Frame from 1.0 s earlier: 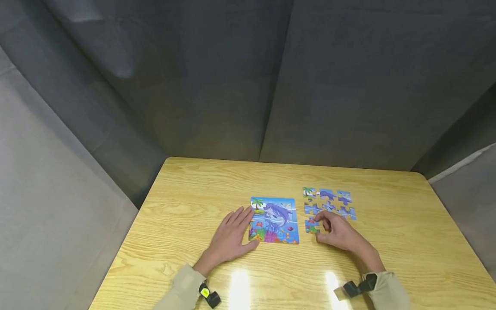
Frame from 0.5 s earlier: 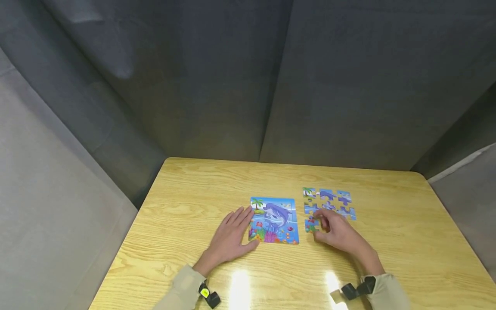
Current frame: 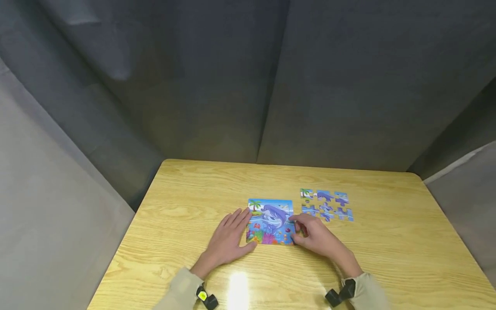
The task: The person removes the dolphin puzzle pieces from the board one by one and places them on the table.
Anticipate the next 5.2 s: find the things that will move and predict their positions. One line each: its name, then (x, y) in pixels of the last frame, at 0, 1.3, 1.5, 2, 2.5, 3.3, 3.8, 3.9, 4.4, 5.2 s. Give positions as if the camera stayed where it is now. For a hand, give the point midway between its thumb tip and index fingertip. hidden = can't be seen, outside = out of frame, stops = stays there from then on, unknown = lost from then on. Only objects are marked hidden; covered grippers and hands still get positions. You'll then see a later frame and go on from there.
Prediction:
blue puzzle piece with pink coral: (270, 238) (269, 237) (270, 238) (271, 240) (272, 238) (297, 234) (317, 231) (320, 230) (328, 229) (329, 229)
right hand: (296, 226) (277, 236) (277, 237) (279, 239) (281, 237) (306, 233) (325, 230) (328, 229) (336, 229) (337, 229)

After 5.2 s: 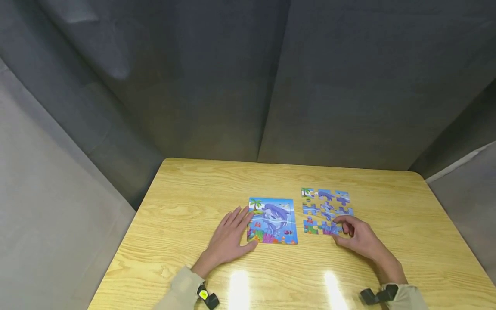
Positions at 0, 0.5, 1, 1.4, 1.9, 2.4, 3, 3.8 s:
right hand: (337, 228) (336, 227) (320, 226) (298, 230) (291, 231) (292, 229) (290, 235) (293, 241)

